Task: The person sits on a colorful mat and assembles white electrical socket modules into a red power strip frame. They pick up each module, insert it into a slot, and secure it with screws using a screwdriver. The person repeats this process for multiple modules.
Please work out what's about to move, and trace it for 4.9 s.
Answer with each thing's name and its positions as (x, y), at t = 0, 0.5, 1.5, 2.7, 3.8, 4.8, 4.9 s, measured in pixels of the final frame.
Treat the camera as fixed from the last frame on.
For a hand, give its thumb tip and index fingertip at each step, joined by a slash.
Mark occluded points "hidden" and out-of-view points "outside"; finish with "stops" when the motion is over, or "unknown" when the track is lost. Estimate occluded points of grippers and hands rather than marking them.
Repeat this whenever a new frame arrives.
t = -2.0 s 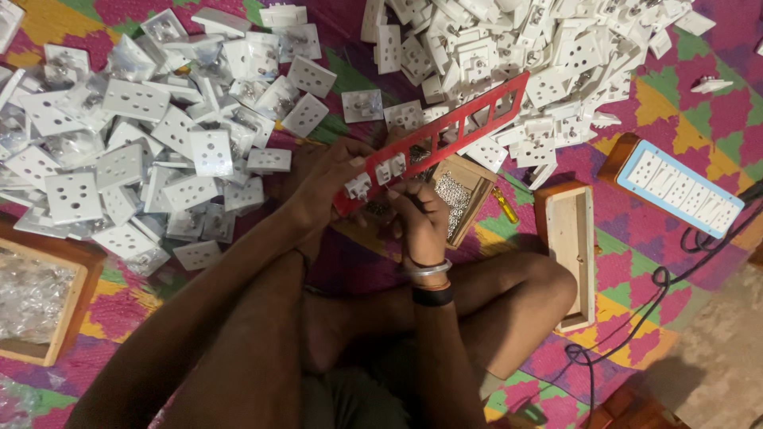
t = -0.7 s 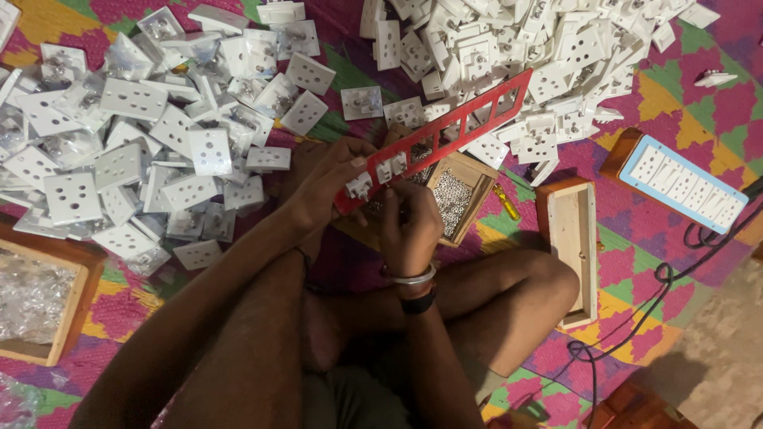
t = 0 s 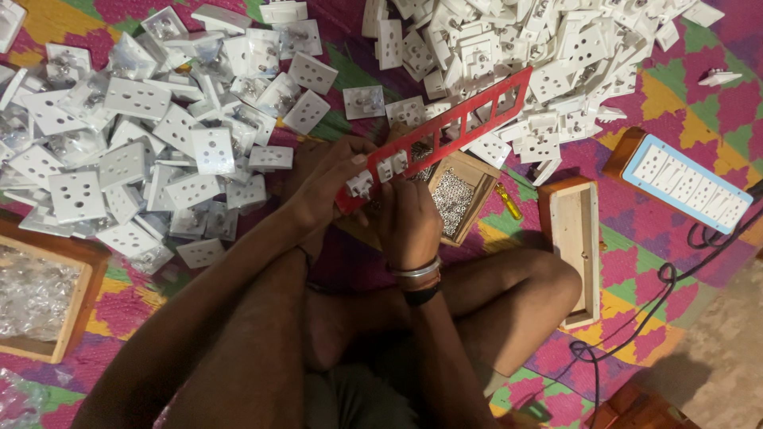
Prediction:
right hand: (386, 185)/(391, 187) (388, 189)/(394, 182) (387, 188)/(394, 185) (388, 211)/(400, 185) (380, 215)/(392, 182) (387, 216)/(390, 189) (388, 219)/(386, 203)

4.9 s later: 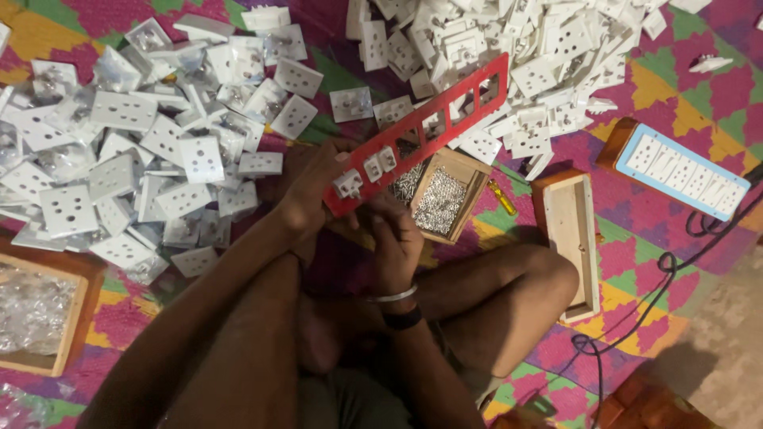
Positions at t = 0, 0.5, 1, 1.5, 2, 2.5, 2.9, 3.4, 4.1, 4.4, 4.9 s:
left hand: (339, 151)/(360, 155) (339, 148)/(357, 151) (337, 150)/(355, 150) (342, 160)/(356, 155) (347, 161)/(360, 156) (349, 163)/(362, 155) (352, 163)/(364, 155) (351, 162)/(364, 154) (358, 170)/(368, 163) stops
right hand: (378, 219)/(374, 203) (415, 212)/(423, 200) (418, 209)/(418, 203) (373, 167)/(374, 156) (375, 168)/(377, 160) (374, 168)/(378, 163) (372, 161)/(380, 167) (376, 160)/(393, 157) (381, 158)/(400, 160) (389, 159)/(405, 164) (387, 162)/(405, 161)

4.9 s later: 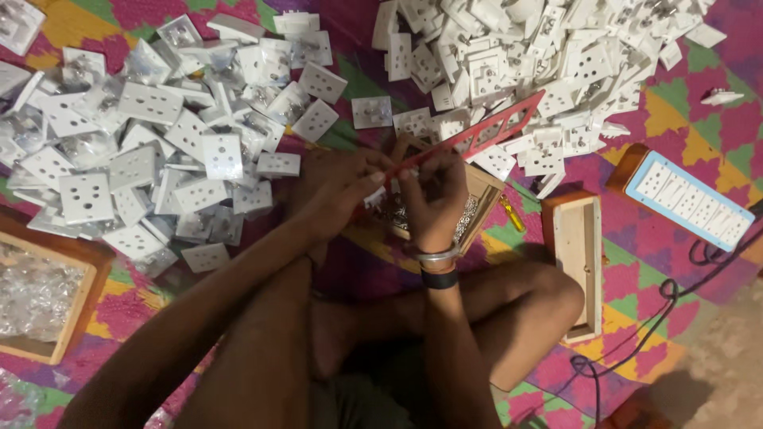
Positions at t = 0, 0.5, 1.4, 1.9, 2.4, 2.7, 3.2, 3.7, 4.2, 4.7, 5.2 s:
red power strip frame: (448, 151) (464, 166) (445, 161) (438, 167) (452, 169) (442, 181) (439, 151) (431, 156) (429, 165) stops
white socket module: hidden hidden hidden hidden (450, 173) (428, 181) (425, 154) (420, 160) (421, 167) stops
left hand: (386, 171)/(393, 159) (387, 216)/(393, 187) (379, 194)/(382, 129) (374, 198)/(386, 133) (394, 194)/(395, 132) (385, 205)/(392, 143) (388, 184)/(369, 131) (376, 189)/(369, 130) (376, 192)/(371, 133) (375, 197)/(373, 135) (379, 193)/(375, 133)
right hand: (409, 165)/(427, 165) (479, 166)/(454, 177) (475, 288)/(474, 279) (593, 100)/(607, 86) (465, 195)/(467, 193) (440, 193)/(445, 189) (412, 203)/(421, 195) (426, 208)/(436, 210) (428, 199)/(429, 199) (423, 195)/(419, 190) (425, 190)/(427, 193)

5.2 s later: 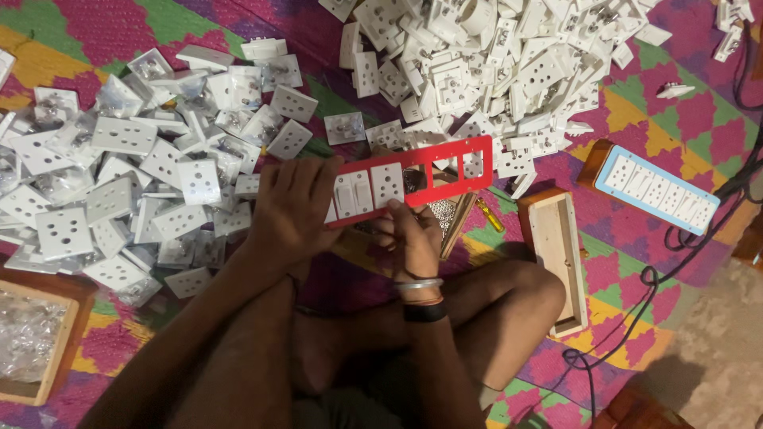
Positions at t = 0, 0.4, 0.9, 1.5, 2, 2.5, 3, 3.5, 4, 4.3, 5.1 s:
red power strip frame: (396, 182) (395, 185) (399, 191) (384, 172) (377, 173) (387, 206) (385, 208) (384, 210) (384, 210) (384, 210) (396, 213)
white socket module: (387, 185) (387, 187) (390, 193) (372, 177) (367, 177) (379, 206) (378, 209) (379, 210) (378, 210) (380, 210) (387, 214)
left hand: (348, 211)/(336, 156) (351, 212)/(333, 158) (354, 219)/(343, 163) (354, 213)/(324, 155) (345, 211)/(321, 157) (342, 229)/(338, 173) (349, 225)/(341, 173) (350, 228)/(344, 176) (349, 229)/(342, 176) (351, 228)/(345, 175) (352, 225)/(354, 177)
right hand: (395, 205)/(398, 209) (393, 208)/(394, 213) (391, 213)/(389, 224) (386, 213)/(390, 207) (408, 226)/(413, 231) (407, 206)/(403, 195) (399, 204)/(396, 198) (395, 203)/(394, 195) (391, 203)/(390, 195) (392, 197)/(394, 188) (395, 201)/(402, 198)

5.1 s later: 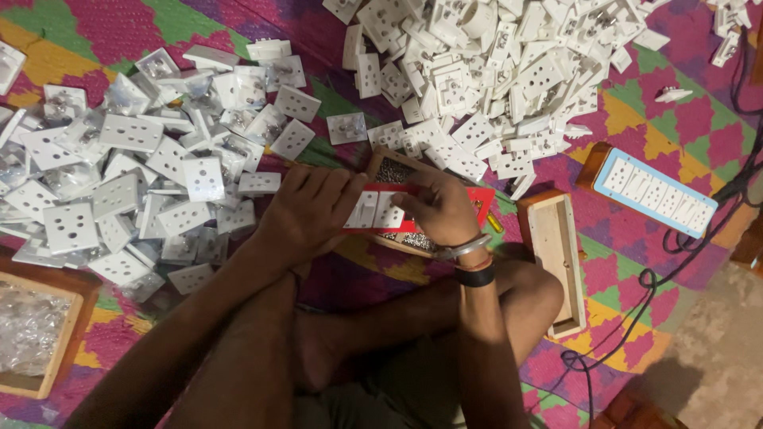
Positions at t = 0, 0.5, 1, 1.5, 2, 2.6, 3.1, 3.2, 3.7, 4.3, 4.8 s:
red power strip frame: (398, 210) (401, 184) (437, 183) (410, 132) (391, 148) (392, 155) (391, 158) (392, 156) (388, 156) stops
white socket module: (390, 210) (387, 187) (412, 189) (398, 154) (384, 164) (387, 172) stops
left hand: (355, 221)/(358, 173) (359, 222)/(346, 160) (381, 230)/(421, 209) (362, 182)/(380, 141) (348, 182)/(372, 149) (353, 187)/(373, 159) (352, 188)/(372, 160) (352, 189)/(373, 161) (348, 185)/(371, 157) stops
right hand: (397, 198)/(405, 195) (456, 200)/(445, 210) (478, 186)/(456, 197) (422, 233)/(429, 218) (428, 230)/(429, 225) (403, 188)/(398, 186) (403, 188)/(399, 185) (403, 189)/(399, 186) (397, 187)/(400, 185) stops

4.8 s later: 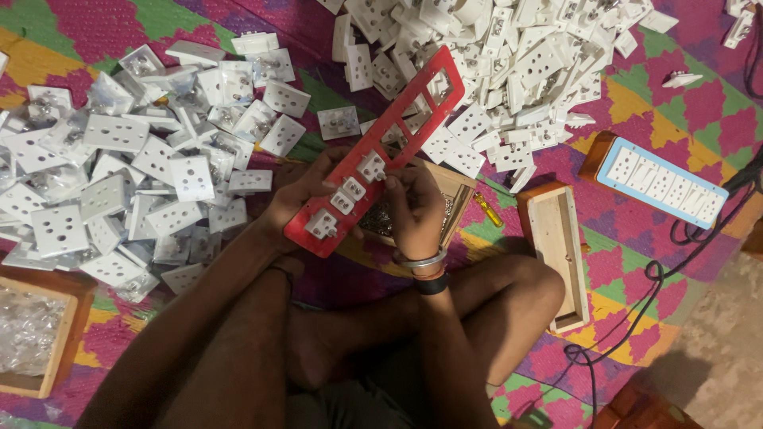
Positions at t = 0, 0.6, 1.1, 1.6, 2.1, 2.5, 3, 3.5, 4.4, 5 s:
red power strip frame: (376, 153) (376, 152) (375, 153) (376, 153) (377, 151) (379, 160) (382, 165) (433, 178) (441, 179) (428, 163)
white socket module: (372, 168) (373, 166) (370, 167) (372, 167) (373, 166) (375, 174) (378, 180) (428, 190) (434, 192) (421, 174)
left hand: (334, 183)/(358, 151) (329, 184)/(354, 155) (328, 183)/(352, 153) (329, 183)/(355, 155) (332, 188)/(354, 157) (340, 190)/(362, 159) (339, 196)/(364, 163) (391, 203)/(413, 175) (395, 201)/(419, 176) (377, 180)/(405, 200)
right hand: (390, 179)/(389, 179) (392, 179)/(390, 179) (381, 187)/(388, 181) (408, 219)/(416, 203) (413, 223)/(415, 218) (401, 195)/(400, 193) (402, 197)/(397, 197) (439, 209)/(440, 206) (437, 209)/(451, 208) (426, 238)/(424, 210)

